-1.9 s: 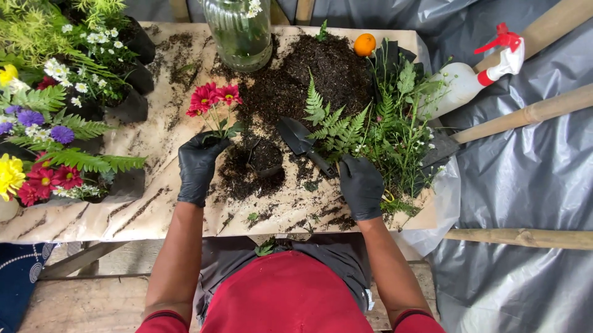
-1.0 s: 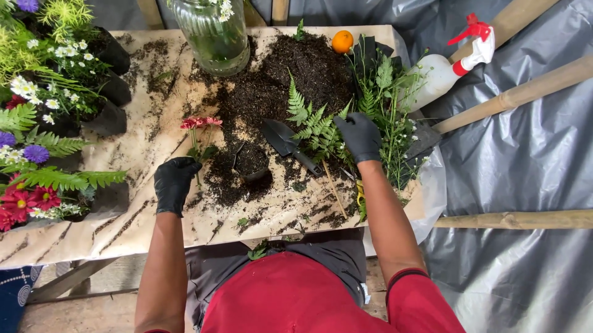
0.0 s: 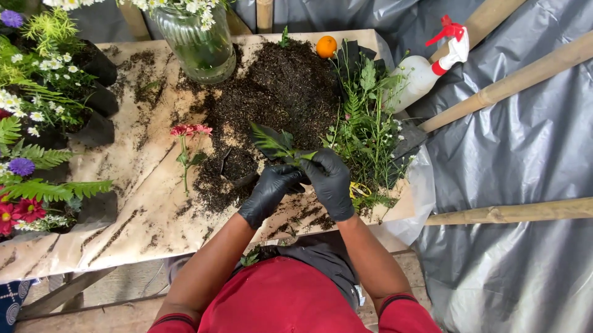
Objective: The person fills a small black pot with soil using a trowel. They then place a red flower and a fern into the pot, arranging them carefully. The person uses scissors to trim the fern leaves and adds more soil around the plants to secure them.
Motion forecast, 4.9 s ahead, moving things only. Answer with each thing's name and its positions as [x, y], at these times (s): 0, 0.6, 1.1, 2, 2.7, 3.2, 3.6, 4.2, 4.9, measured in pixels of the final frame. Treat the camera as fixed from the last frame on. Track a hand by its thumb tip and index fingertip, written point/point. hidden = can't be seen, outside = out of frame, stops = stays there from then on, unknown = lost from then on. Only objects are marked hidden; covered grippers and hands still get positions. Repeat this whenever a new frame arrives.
large green fern frond: [280, 148] [274, 136] [272, 123] [206, 130] [177, 136] [175, 134] [181, 137] [179, 138] [190, 143]
yellow-handled scissors: [357, 190] [357, 190] [357, 190] [357, 190] [357, 190] [346, 184] [345, 182] [339, 184] [339, 179]
left hand: [310, 170]/[308, 168] [286, 173]/[284, 165] [268, 148]/[258, 137] [239, 154]/[235, 149] [217, 170]/[215, 165] [210, 171]/[208, 166] [200, 173]/[200, 167] [200, 173]/[201, 168] [186, 175]/[189, 170]
right hand: [299, 157]/[301, 154] [306, 168]/[307, 162] [314, 144]/[306, 129] [301, 148]/[299, 140] [314, 181]/[314, 171] [350, 198]/[356, 188] [350, 193]/[357, 181] [343, 198]/[348, 186] [343, 193]/[347, 181]

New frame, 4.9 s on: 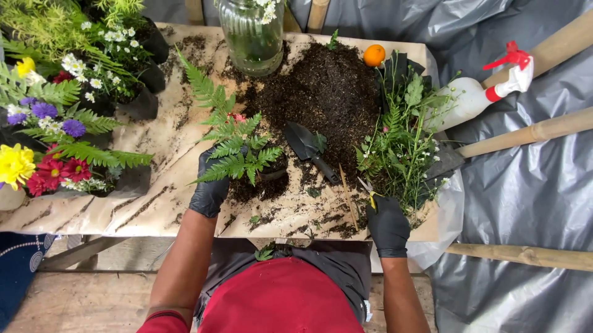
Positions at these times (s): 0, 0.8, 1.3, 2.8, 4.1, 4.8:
large green fern frond: [228, 131] [239, 122] [241, 124] [245, 128] [278, 127] [285, 127]
left hand: [219, 162]/[222, 157] [218, 155]/[223, 151] [229, 161]/[236, 158] [249, 159]/[247, 148] [272, 151]/[270, 150] [265, 150]/[257, 143]
right hand: [368, 206]/[374, 195] [370, 200]/[372, 192] [372, 204]/[375, 192] [363, 201]/[371, 184] [280, 152]/[287, 135] [279, 136]/[281, 125]

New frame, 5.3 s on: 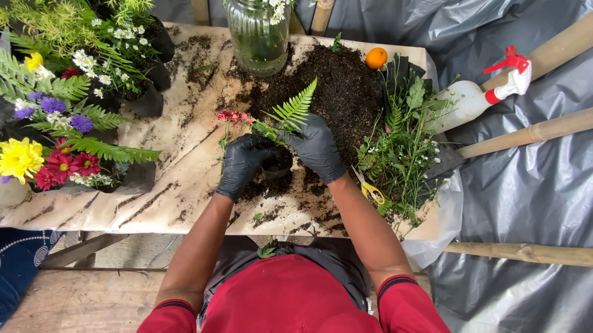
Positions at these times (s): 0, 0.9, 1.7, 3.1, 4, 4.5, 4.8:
large green fern frond: [284, 118] [269, 120] [276, 132] [270, 127] [283, 120] [277, 126] [272, 126]
left hand: [281, 150]/[275, 142] [263, 148]/[263, 139] [266, 157]/[268, 135] [274, 140]/[264, 132] [277, 141]/[267, 134] [281, 144]/[270, 135] [270, 144]/[267, 130]
right hand: [283, 131]/[283, 125] [300, 128]/[296, 117] [278, 139]/[283, 134] [268, 145]/[276, 140] [269, 148]/[274, 140] [265, 154]/[267, 139] [263, 148]/[271, 133]

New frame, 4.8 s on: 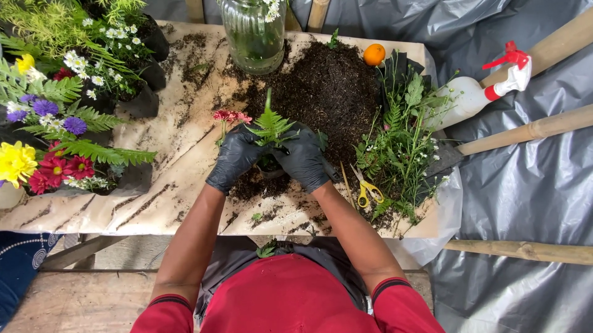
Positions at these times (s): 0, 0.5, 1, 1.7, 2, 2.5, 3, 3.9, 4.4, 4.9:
large green fern frond: [270, 126] [270, 127] [270, 127] [275, 126] [277, 130] [271, 126] [266, 130] [282, 124] [252, 94] [274, 108]
left hand: [267, 144]/[264, 130] [277, 145]/[268, 129] [268, 141]/[265, 131] [272, 149]/[267, 139] [270, 149]/[269, 138] [262, 143]/[258, 129] [262, 149]/[253, 133] [284, 143]/[276, 134] [272, 107]/[264, 105] [294, 125]/[282, 122]
right hand: [260, 148]/[268, 133] [269, 150]/[275, 139] [268, 151]/[273, 145] [263, 145]/[268, 141] [260, 145]/[270, 139] [259, 146]/[267, 135] [299, 147]/[295, 139] [291, 153]/[292, 144] [325, 159]/[328, 151] [300, 159]/[303, 154]

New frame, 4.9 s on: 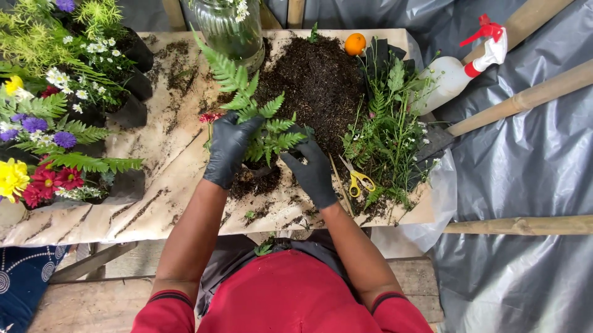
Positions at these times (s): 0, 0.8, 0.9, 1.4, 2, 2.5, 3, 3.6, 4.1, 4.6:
large green fern frond: [248, 105] [242, 103] [240, 103] [233, 104] [236, 103] [241, 106] [248, 106] [256, 106] [273, 106] [274, 108]
yellow-handled scissors: [356, 178] [356, 178] [356, 178] [356, 178] [354, 174] [352, 175] [348, 177] [342, 181] [315, 171] [314, 172]
left hand: [270, 120]/[260, 118] [256, 111]/[246, 115] [257, 107]/[243, 115] [256, 105]/[242, 110] [258, 108]/[242, 112] [257, 112]/[241, 117] [264, 117]/[251, 122] [272, 116]/[259, 121] [299, 127]/[285, 133] [297, 125]/[285, 128]
right hand: [283, 154]/[286, 148] [292, 143]/[292, 140] [289, 141]/[288, 136] [323, 166]/[322, 161] [355, 184]/[359, 178] [349, 187]/[363, 176] [347, 187]/[360, 172] [339, 193]/[344, 175] [310, 181]/[316, 159] [312, 182]/[315, 158]

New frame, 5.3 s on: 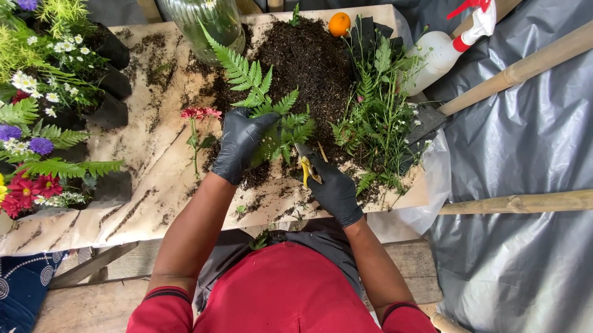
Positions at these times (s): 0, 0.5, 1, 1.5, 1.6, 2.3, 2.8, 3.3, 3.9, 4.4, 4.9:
large green fern frond: [261, 100] [258, 98] [268, 101] [272, 102] [272, 102] [265, 94] [234, 95] [229, 106] [229, 111] [242, 120] [247, 121]
yellow-handled scissors: [305, 166] [307, 176] [309, 176] [308, 179] [308, 179] [306, 183] [338, 159] [334, 160] [329, 162] stops
small fern clipping: hidden hidden hidden hidden hidden [279, 171] [293, 135] stops
left hand: [287, 120]/[274, 125] [293, 114]/[277, 120] [293, 119]/[275, 124] [299, 123]/[280, 130] [294, 123]/[280, 125] [286, 118]/[271, 119] [242, 123]/[236, 118] [234, 128]/[229, 121] [234, 131]/[229, 121] [246, 131]/[241, 125] [246, 136]/[239, 131]
right hand: [301, 175]/[306, 151] [301, 193]/[304, 172] [301, 193]/[301, 173] [300, 195]/[302, 175] [301, 195]/[303, 174] [307, 199]/[306, 179] [345, 172]/[349, 151] [320, 160]/[320, 150] [265, 149]/[265, 138] [240, 141]/[244, 119] [232, 138]/[240, 118]

